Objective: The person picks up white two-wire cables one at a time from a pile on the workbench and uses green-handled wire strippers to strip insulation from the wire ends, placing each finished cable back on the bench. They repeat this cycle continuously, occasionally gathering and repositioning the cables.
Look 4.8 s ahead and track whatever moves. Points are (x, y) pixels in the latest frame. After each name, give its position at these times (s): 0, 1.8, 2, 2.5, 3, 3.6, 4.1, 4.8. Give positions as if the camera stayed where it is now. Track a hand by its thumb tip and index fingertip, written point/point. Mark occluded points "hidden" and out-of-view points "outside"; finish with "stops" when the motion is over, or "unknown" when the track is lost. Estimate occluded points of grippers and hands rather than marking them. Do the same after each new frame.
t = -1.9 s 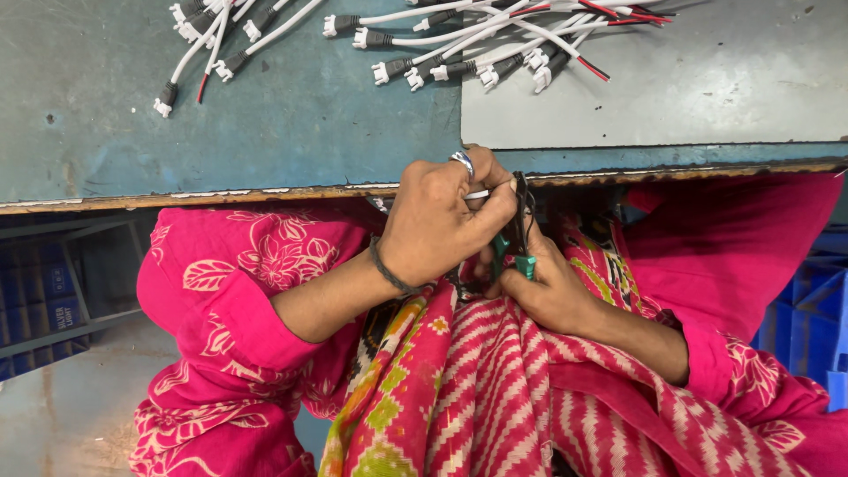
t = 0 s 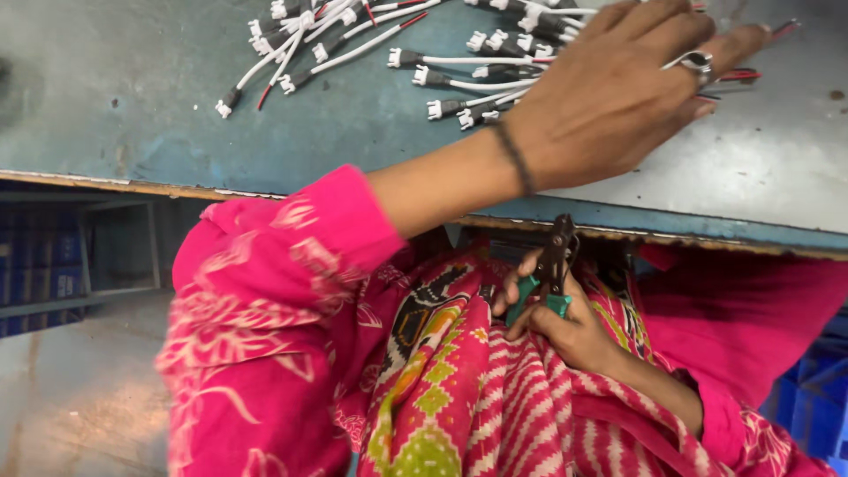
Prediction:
green-handled wire strippers: (553, 269) (538, 276) (540, 275) (525, 271) (518, 271) stops
right hand: (528, 313)/(523, 269) (524, 318)/(511, 276) (522, 318)/(511, 274) (506, 322)/(497, 275) (501, 321)/(492, 277) stops

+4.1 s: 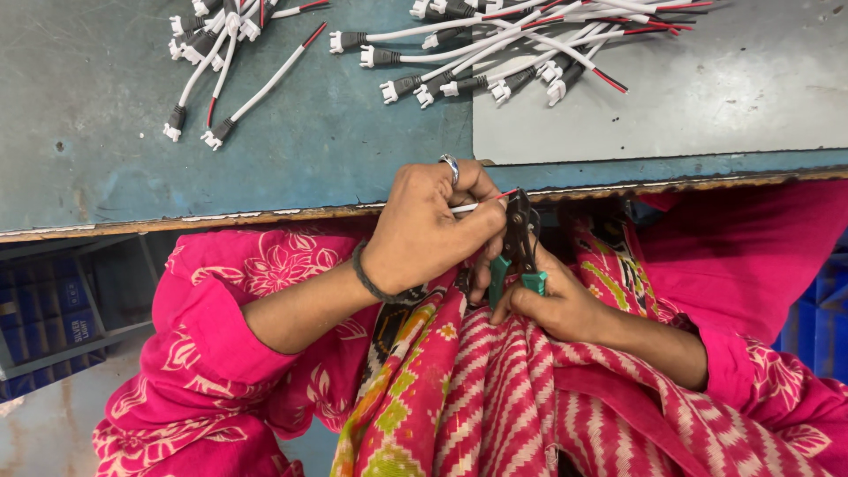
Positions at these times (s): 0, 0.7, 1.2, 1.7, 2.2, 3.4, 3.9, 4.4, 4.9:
green-handled wire strippers: (517, 242) (514, 240) (516, 239) (516, 240) (516, 239) (523, 243) (538, 233) (518, 237) (519, 238)
left hand: (497, 207)/(493, 220) (499, 203)/(495, 221) (498, 203)/(494, 217) (500, 199)/(498, 215) (500, 198)/(495, 218) (506, 206)/(511, 217) (500, 201)/(512, 194) (500, 200)/(501, 196) (506, 198)/(499, 205)
right hand: (514, 297)/(491, 251) (509, 292)/(490, 249) (513, 288)/(492, 244) (514, 287)/(494, 251) (512, 286)/(491, 245) (511, 290)/(497, 253) (518, 289)/(509, 244) (510, 289)/(492, 238) (510, 284)/(492, 223)

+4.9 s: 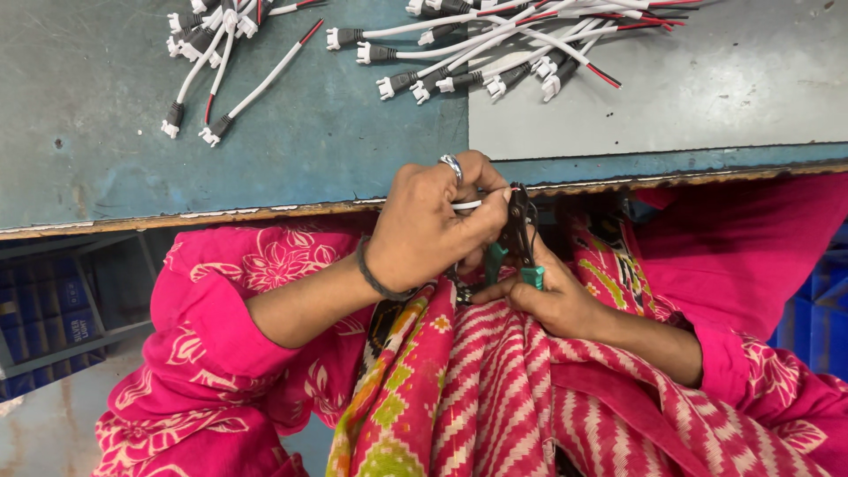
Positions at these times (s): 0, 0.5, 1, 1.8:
right hand: (510, 283)/(492, 223) (506, 281)/(502, 205) (509, 281)/(502, 206) (511, 276)/(496, 228)

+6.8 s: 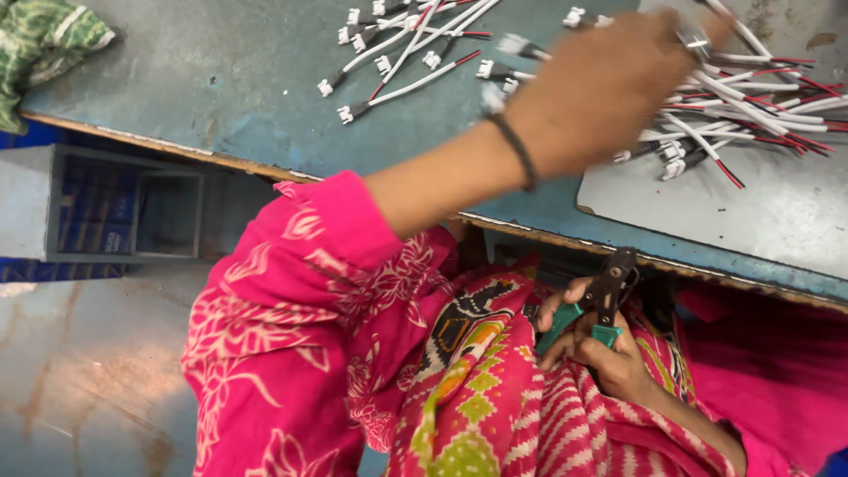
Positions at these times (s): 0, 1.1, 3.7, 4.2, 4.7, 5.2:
green-handled wire strippers: (604, 298) (622, 301) (607, 292) (614, 297) (595, 297) (594, 290)
white two-wire cable: (610, 73) (635, 128) stops
white two-wire cable: hidden hidden hidden hidden outside (537, 224)
right hand: (579, 340)/(571, 294) (594, 347)/(587, 294) (582, 340)/(575, 288) (582, 343)/(579, 289) (568, 340)/(563, 291) (560, 339)/(557, 286)

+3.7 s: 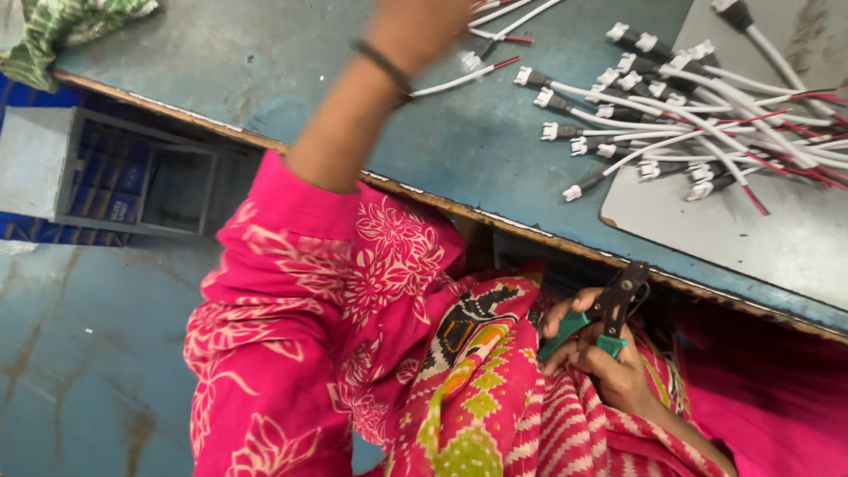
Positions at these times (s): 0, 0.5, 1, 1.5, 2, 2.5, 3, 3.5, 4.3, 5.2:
green-handled wire strippers: (611, 309) (617, 314) (599, 312) (600, 305) (571, 310) (560, 314) (574, 316) (585, 318) (579, 316) (584, 323)
white two-wire cable: hidden hidden outside (551, 234) (527, 261) (523, 263) (526, 260) (550, 270) (550, 269) (566, 275)
right hand: (581, 353)/(580, 302) (582, 356)/(583, 303) (568, 352)/(568, 303) (561, 350)/(563, 297) (538, 354)/(536, 305) (531, 363)/(530, 301) (541, 360)/(539, 312) (553, 359)/(555, 308) (551, 361)/(553, 305) (558, 365)/(571, 299)

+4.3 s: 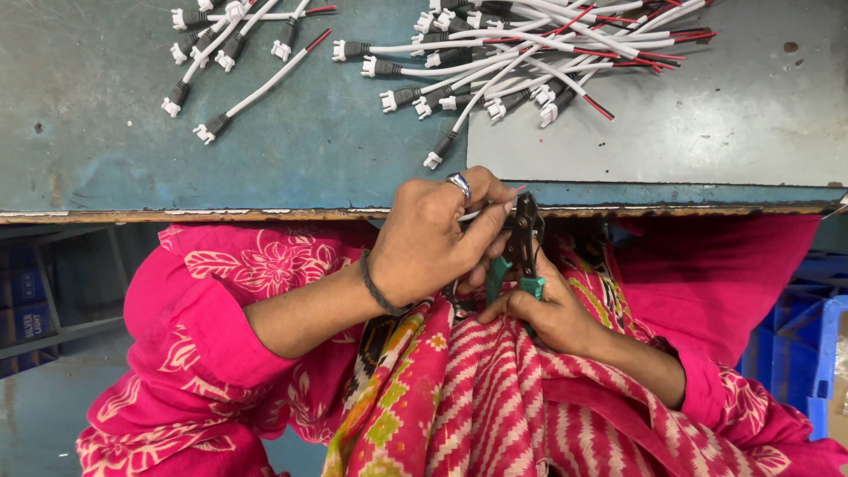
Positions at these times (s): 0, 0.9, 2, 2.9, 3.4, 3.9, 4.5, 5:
white two-wire cable: (469, 216) (484, 216) (484, 213) (476, 217) (461, 199) (462, 204) (467, 209) (474, 211)
left hand: (502, 210)/(510, 204) (513, 213)/(508, 207) (510, 211)/(504, 206) (505, 213)/(514, 214) (502, 192)/(499, 184) (498, 200)/(491, 193) (504, 209)/(500, 215) (509, 211)/(497, 210)
right hand: (510, 297)/(494, 245) (519, 297)/(509, 232) (515, 287)/(513, 215) (507, 296)/(493, 259) (508, 292)/(494, 251) (506, 293)/(492, 247) (503, 294)/(490, 228) (505, 289)/(495, 228)

